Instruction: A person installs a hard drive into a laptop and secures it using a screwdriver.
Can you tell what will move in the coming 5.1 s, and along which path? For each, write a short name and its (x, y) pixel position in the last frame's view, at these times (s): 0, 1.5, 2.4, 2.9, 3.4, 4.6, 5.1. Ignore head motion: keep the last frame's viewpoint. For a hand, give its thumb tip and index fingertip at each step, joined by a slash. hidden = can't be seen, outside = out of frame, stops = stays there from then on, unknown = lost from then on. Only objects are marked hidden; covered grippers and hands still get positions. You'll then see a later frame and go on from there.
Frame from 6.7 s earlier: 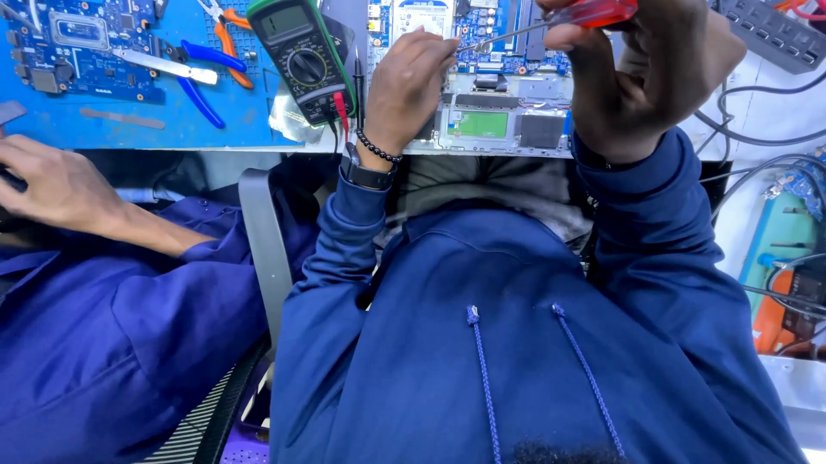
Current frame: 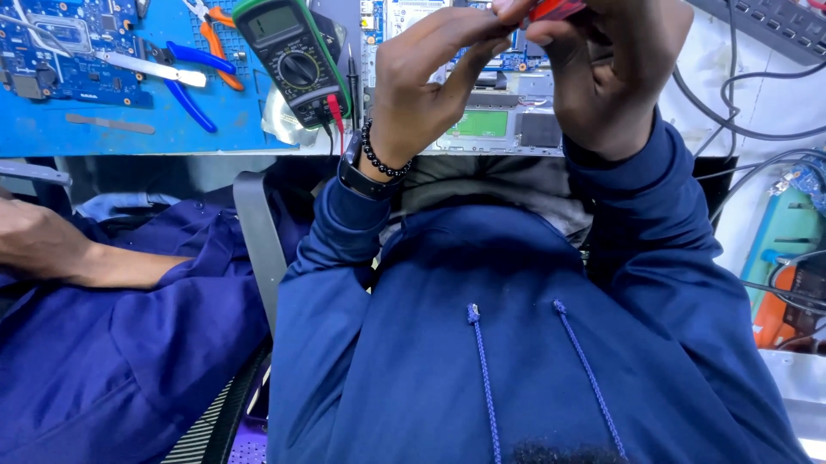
red-handled screwdriver: (545, 10) (653, 32) (666, 45) (660, 45) (594, 20) (601, 31) (594, 32)
left hand: (502, 49)/(507, 22) (423, 74)/(432, 64) (421, 84)/(421, 77) (440, 87)/(432, 60) (445, 87)/(444, 63) (447, 89)/(448, 73) (449, 89)/(450, 71)
right hand: (541, 18)/(551, 9) (750, 47)/(757, 6) (773, 55)/(754, 60) (754, 53)/(734, 37) (641, 18)/(648, 27) (660, 32)/(668, 23) (651, 43)/(642, 44)

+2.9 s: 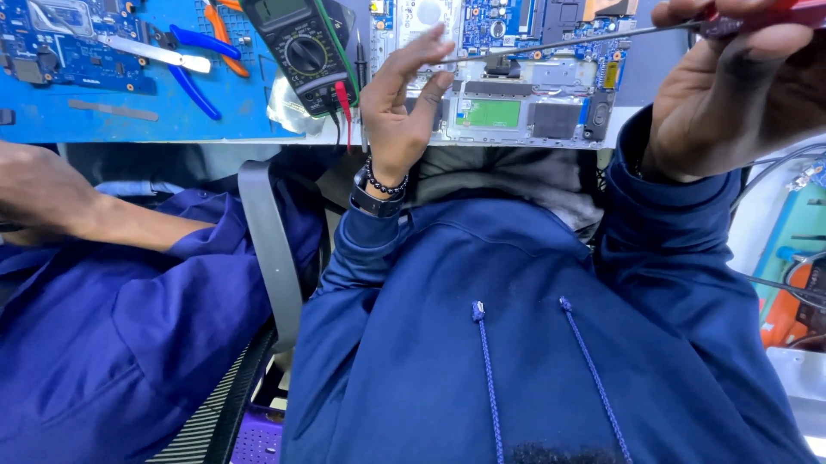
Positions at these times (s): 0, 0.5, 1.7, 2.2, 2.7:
red-handled screwdriver: (684, 26) outside (621, 11) (614, 12) (597, 13)
left hand: (448, 72)/(440, 43) (452, 73)/(451, 47) (454, 75)/(455, 58) stops
right hand: (787, 35)/(764, 18) outside/(671, 7) (685, 12)/(695, 1) (676, 23)/(666, 24) (632, 7)/(637, 20)

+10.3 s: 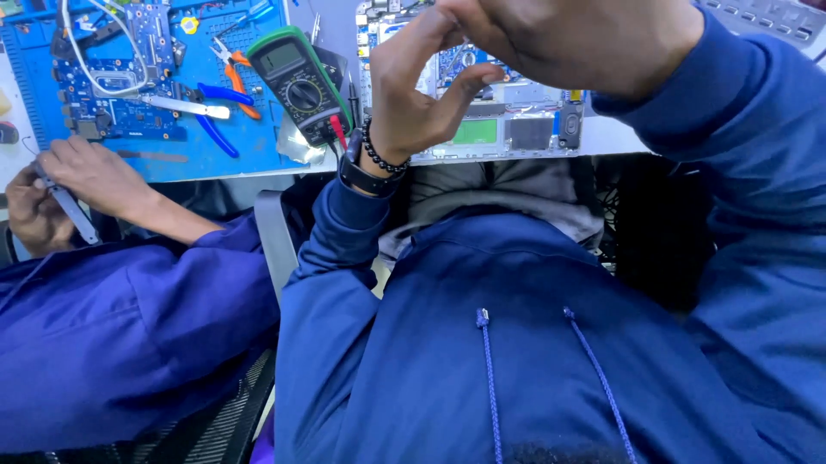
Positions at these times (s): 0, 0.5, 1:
left hand: (479, 60)/(476, 24) (481, 53)/(484, 38) (454, 18)/(474, 16)

